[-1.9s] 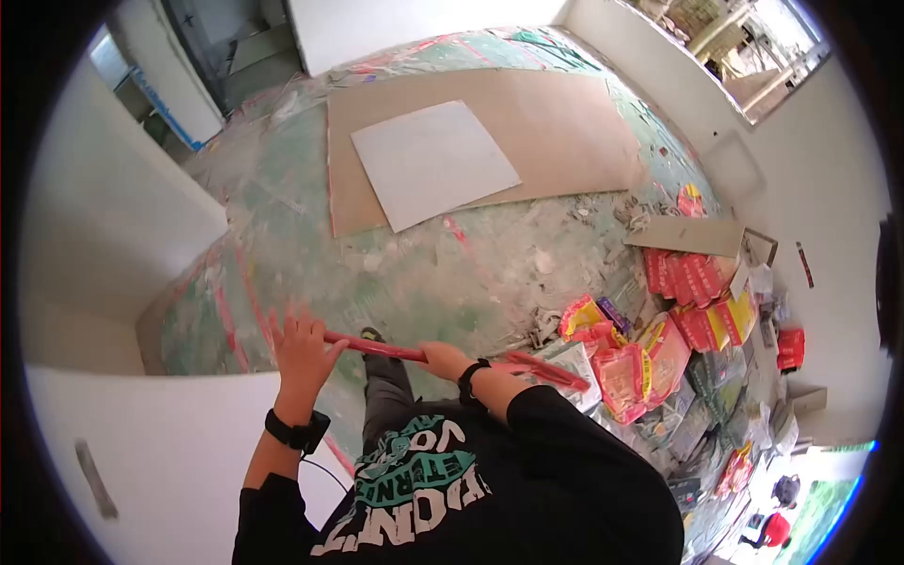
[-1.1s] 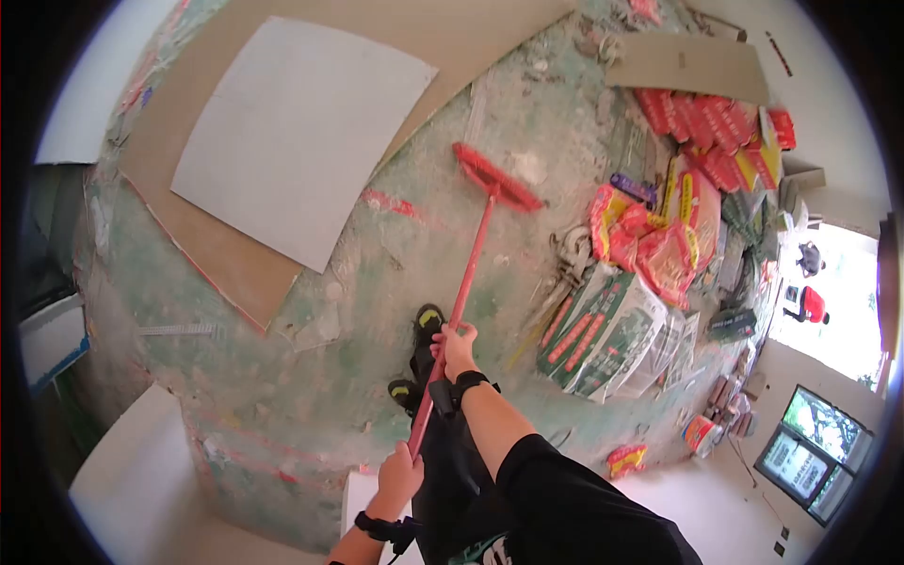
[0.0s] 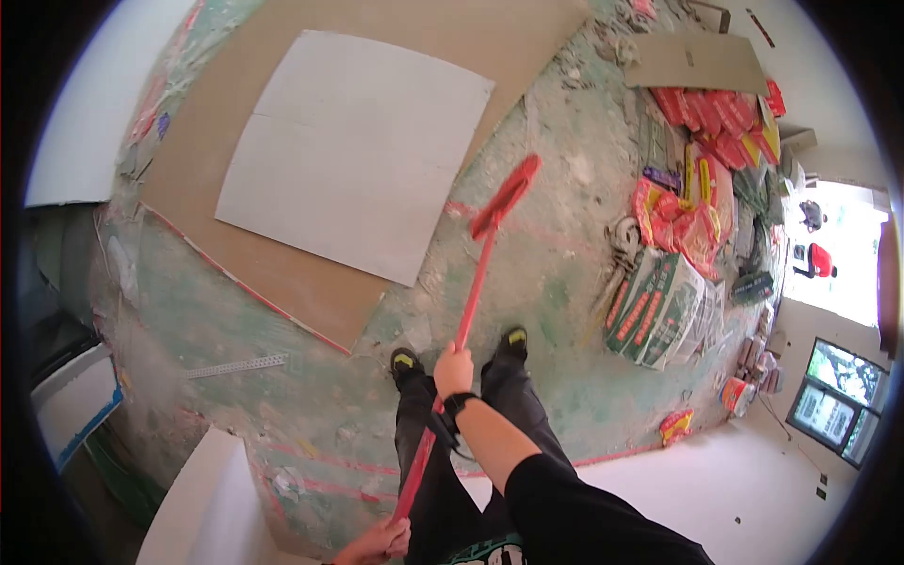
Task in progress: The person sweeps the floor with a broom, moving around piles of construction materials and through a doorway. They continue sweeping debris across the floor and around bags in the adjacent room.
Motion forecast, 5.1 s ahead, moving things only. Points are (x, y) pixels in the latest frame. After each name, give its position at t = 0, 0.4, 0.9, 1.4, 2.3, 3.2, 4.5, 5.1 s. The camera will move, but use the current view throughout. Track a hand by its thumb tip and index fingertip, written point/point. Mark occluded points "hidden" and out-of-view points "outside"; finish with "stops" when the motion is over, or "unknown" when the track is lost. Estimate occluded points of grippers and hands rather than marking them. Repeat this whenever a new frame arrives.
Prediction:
red long-handled broom: (465, 325) (492, 306) (511, 251) (477, 316) (498, 280) (504, 342) (502, 381) (517, 347)
left hand: (404, 523)/(410, 515) (412, 481)/(408, 487) (458, 401)/(458, 418) (421, 487)/(424, 504) (454, 415)/(452, 425) (429, 488)/(419, 488) (443, 521)/(433, 527) (451, 463)/(445, 477)
right hand: (451, 342)/(456, 354) (488, 312)/(479, 330) (503, 260)/(500, 272) (465, 331)/(467, 343) (490, 283)/(489, 295) (493, 355)/(483, 367) (486, 398)/(483, 407) (501, 352)/(502, 360)

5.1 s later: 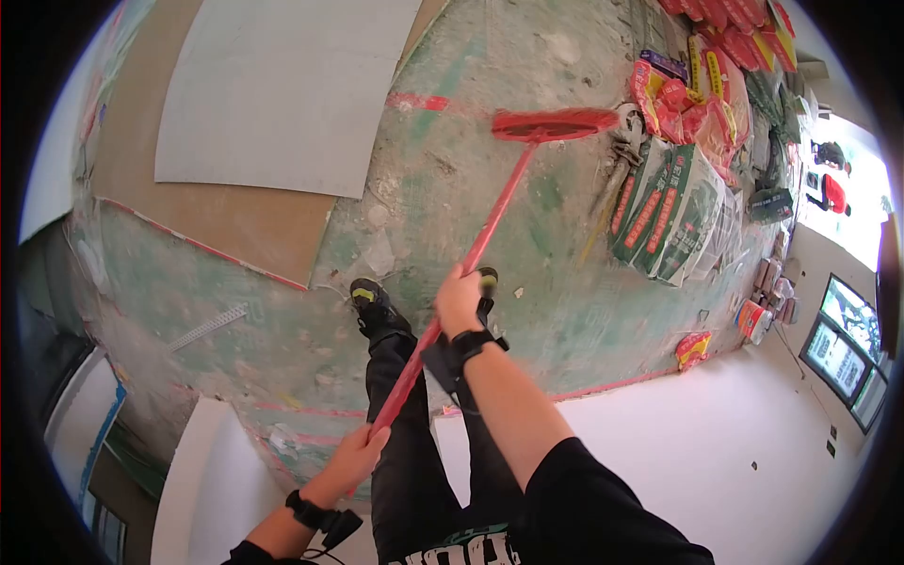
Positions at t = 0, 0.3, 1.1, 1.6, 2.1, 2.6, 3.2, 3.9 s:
red long-handled broom: (473, 256) (400, 306) (488, 224) (390, 305) (578, 221) (474, 264) (522, 197) (479, 119)
left hand: (386, 431)/(381, 450) (341, 503)/(343, 518) (381, 397)/(378, 415) (347, 537)/(340, 539) (468, 410)/(442, 420) (393, 486)/(399, 509) (407, 491)/(396, 485) (414, 356)/(430, 398)
right hand: (457, 264)/(461, 275) (381, 326)/(390, 340) (472, 228)/(470, 241) (367, 330)/(366, 344) (567, 227)/(548, 241) (454, 275)/(448, 295) (532, 240)/(494, 243) (470, 138)/(473, 150)

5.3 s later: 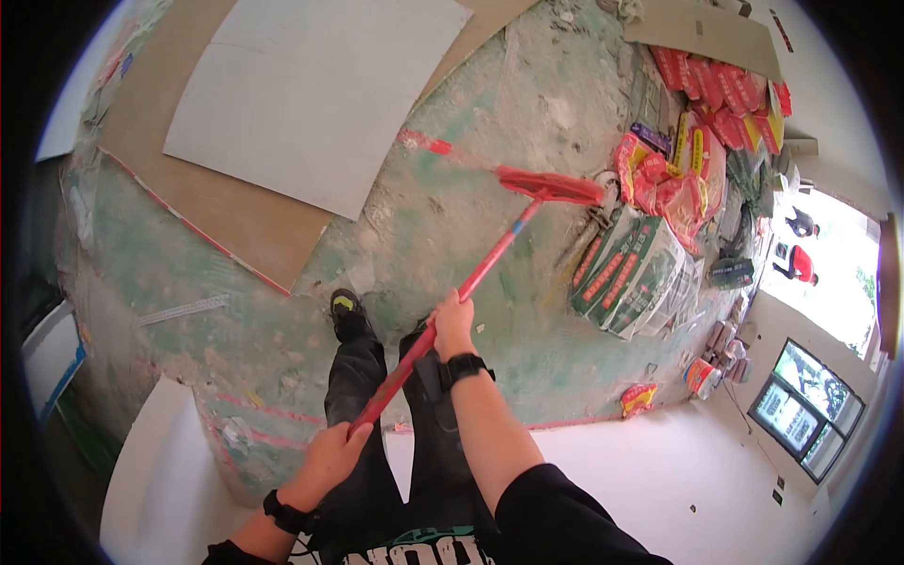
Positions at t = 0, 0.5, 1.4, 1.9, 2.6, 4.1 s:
red long-handled broom: (470, 284) (389, 322) (404, 323) (476, 191) (410, 313) (568, 221)
left hand: (366, 432)/(352, 444) (318, 505)/(306, 516) (330, 501)/(330, 517) (398, 349)/(393, 370) (342, 506)/(340, 520) (482, 380)/(470, 394)
right hand: (453, 286)/(449, 296) (363, 335)/(364, 346) (376, 343)/(379, 353) (458, 198)/(458, 209) (381, 339)/(387, 350) (562, 224)/(545, 237)

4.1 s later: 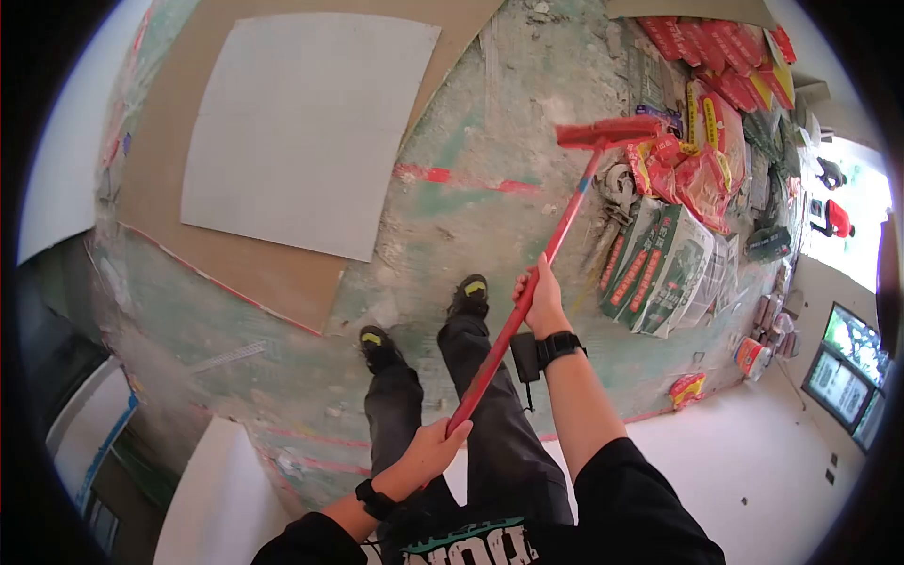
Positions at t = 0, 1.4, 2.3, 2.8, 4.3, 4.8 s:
red long-handled broom: (548, 254) (511, 235) (400, 298) (402, 281) (540, 236) (498, 281)
left hand: (467, 427)/(460, 437) (394, 400)/(375, 418) (268, 459)/(263, 487) (315, 479)/(313, 504) (466, 389)/(461, 414) (430, 438)/(428, 460)
right hand: (548, 253)/(532, 270) (497, 242)/(483, 259) (370, 311)/(362, 326) (380, 298)/(373, 313) (527, 241)/(517, 257) (477, 300)/(475, 315)

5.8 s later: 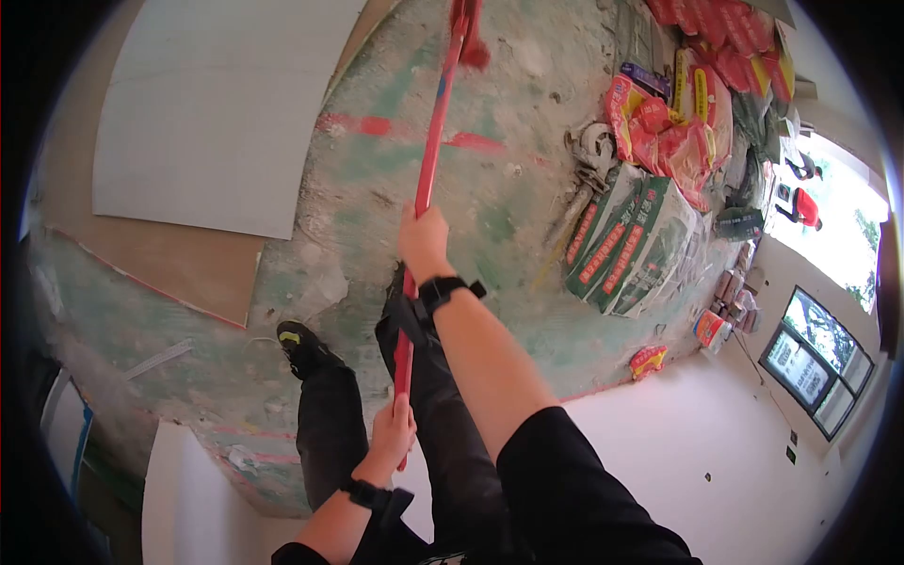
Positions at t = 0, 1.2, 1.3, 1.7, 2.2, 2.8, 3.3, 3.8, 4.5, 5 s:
red long-handled broom: (424, 194) (430, 260) (420, 257) (522, 209) (466, 234) (475, 209) (450, 253) (431, 291) (418, 281) (446, 217)
left hand: (402, 396)/(409, 424) (373, 522)/(368, 536) (383, 516)/(385, 529) (395, 413)/(381, 435) (332, 418)/(317, 445) (362, 386)/(353, 424) (378, 431)/(372, 465) (386, 472)/(380, 504) (353, 465)/(355, 482) (383, 439)/(393, 468)
right hand: (409, 202)/(419, 214) (421, 294)/(401, 321) (415, 294)/(397, 322) (509, 216)/(487, 235) (448, 238)/(429, 258) (458, 209)/(441, 226) (446, 252)/(436, 281) (433, 297)/(436, 313) (397, 291)/(399, 307) (425, 243)/(434, 250)

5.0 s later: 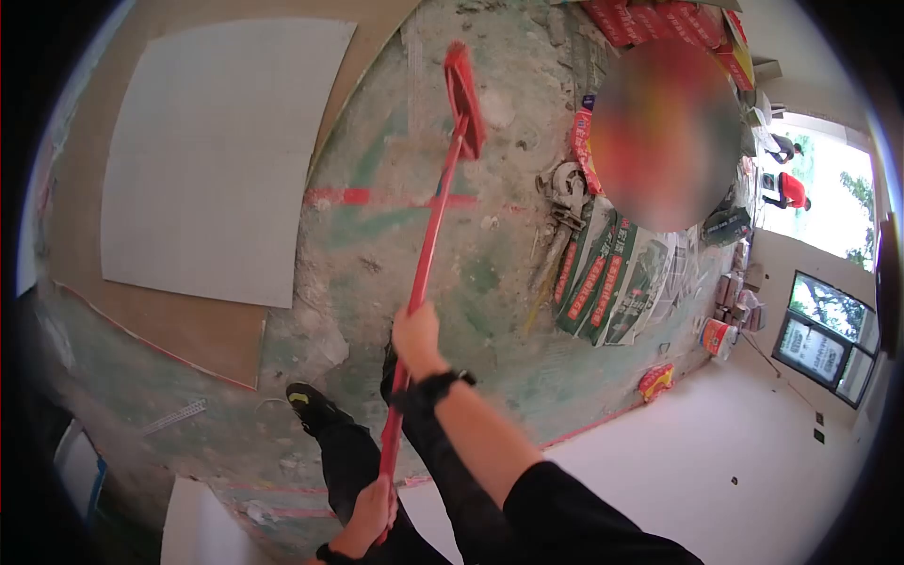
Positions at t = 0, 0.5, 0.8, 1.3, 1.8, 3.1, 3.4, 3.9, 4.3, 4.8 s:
red long-handled broom: (420, 282) (437, 270) (497, 273) (471, 335) (453, 329) (381, 397) (422, 473) (689, 527) (508, 527) outside
left hand: (383, 478)/(395, 504) (369, 471)/(364, 487) (427, 484)/(404, 482) (422, 549)/outside (391, 508)/(387, 525) outside outside outside (128, 543)/(132, 539) outside
right hand: (405, 307)/(414, 312) (416, 301)/(421, 303) (477, 292)/(473, 303) (454, 364)/(456, 376) (437, 341)/(440, 353) (370, 421)/(374, 419) (382, 466)/(386, 472) outside outside outside

